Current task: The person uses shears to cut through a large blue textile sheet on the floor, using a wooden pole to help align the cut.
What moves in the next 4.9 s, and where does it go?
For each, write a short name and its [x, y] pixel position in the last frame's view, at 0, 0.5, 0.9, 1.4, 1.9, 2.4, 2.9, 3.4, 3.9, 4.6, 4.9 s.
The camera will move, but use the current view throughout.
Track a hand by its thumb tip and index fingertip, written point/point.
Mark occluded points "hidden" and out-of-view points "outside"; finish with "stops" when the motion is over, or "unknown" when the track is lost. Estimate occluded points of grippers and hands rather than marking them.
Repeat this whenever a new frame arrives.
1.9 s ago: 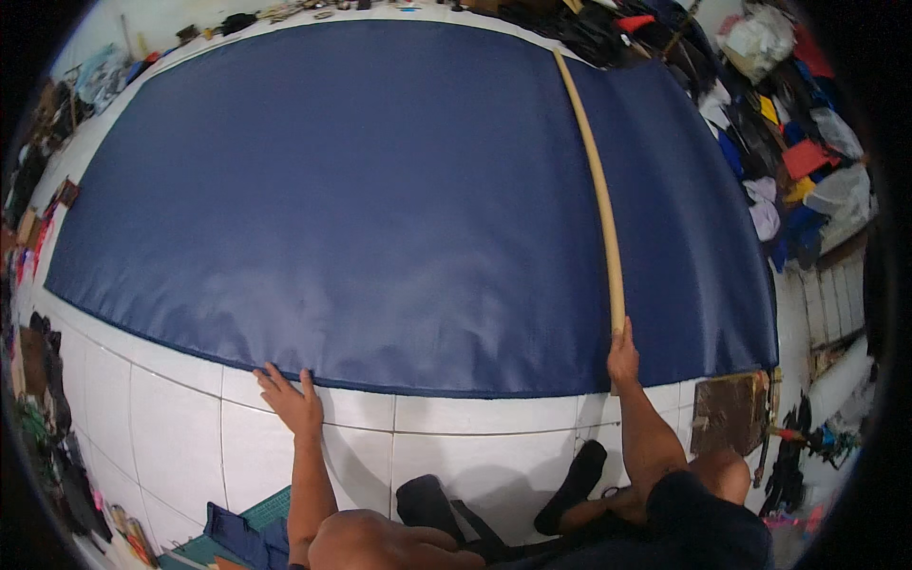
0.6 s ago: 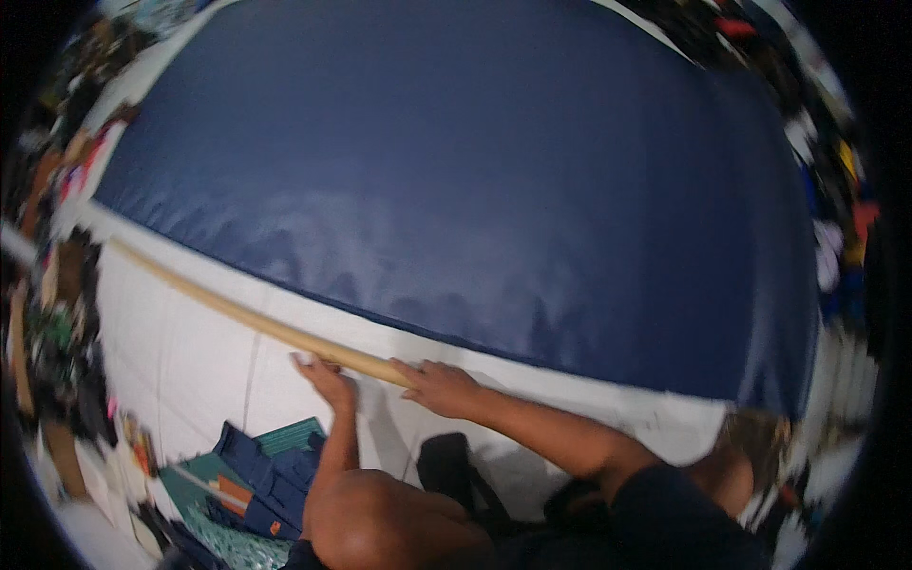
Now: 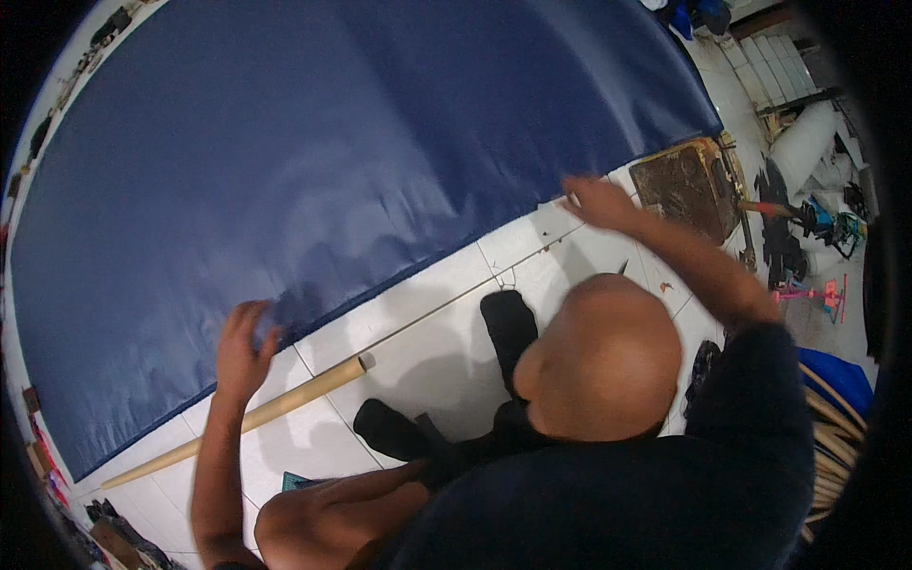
large black shears: [623, 269] [621, 288] [561, 250] [526, 252] [520, 252] [515, 256] [531, 241] [524, 244] [514, 254] [491, 269] [482, 247]
left hand: [275, 337]/[262, 301] [465, 279]/[460, 239] [461, 263]/[459, 242] [460, 257]/[458, 243] [460, 257]/[461, 241] [459, 258]/[459, 243] [456, 246]/[455, 242] [459, 252]/[456, 233] [461, 248]/[460, 239] [461, 250]/[460, 244] [459, 264]/[461, 248]
right hand: [560, 204]/[572, 193] [575, 322]/[581, 325] [553, 336]/[551, 320] [563, 341]/[550, 310] [555, 339]/[539, 295] [530, 283]/[521, 301] [568, 302]/[550, 284] [574, 357]/[559, 272] [568, 354]/[551, 327] [492, 304]/[499, 312] [481, 284]/[491, 296]

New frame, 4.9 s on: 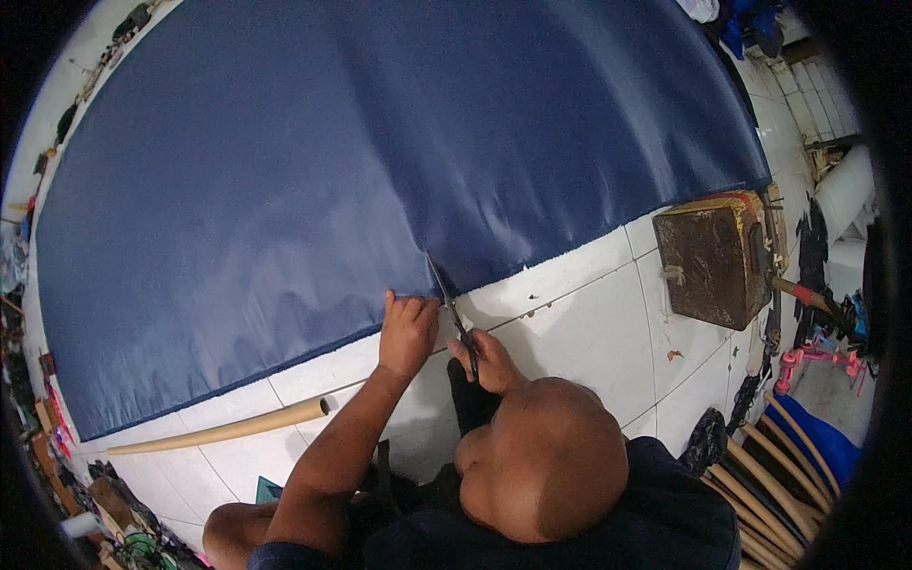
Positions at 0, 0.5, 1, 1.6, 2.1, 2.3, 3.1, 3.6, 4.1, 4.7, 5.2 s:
large black shears: [453, 308] [437, 267] [410, 190] [374, 104] [351, 50] [346, 52] [352, 64] [325, 6] outside outside outside
left hand: [433, 318]/[437, 302] [429, 338]/[435, 309] [435, 341]/[439, 306] [441, 353]/[442, 314] [441, 360]/[444, 323] [444, 343]/[437, 316] [346, 114]/[323, 102] [351, 128]/[327, 117] [294, 5]/[280, 5] [302, 5]/[286, 2] [307, 9]/[290, 7]
right hand: [451, 344]/[463, 355] [431, 297]/[446, 310] [398, 206]/[417, 235] [358, 110]/[379, 143] [334, 60]/[353, 81] [331, 61]/[348, 82] [338, 77]/[357, 93] [311, 11]/[324, 31] [313, 3]/[327, 16] outside outside

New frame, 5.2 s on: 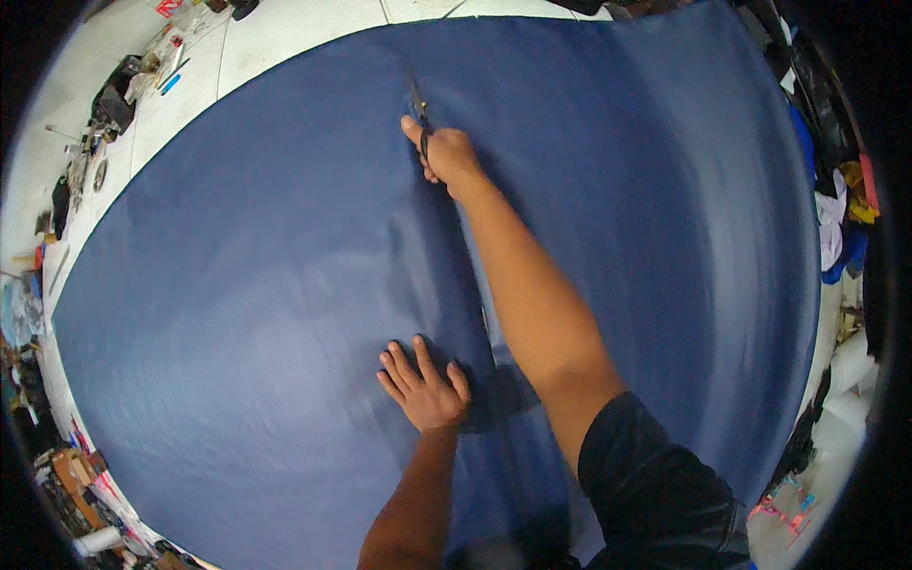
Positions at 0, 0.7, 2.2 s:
large black shears: [422, 114] [539, 260] [579, 561]
left hand: [449, 364]/[415, 340] [448, 365]/[414, 340] outside
right hand: [400, 119]/[421, 156] [510, 301]/[523, 287] [563, 569]/[569, 568]

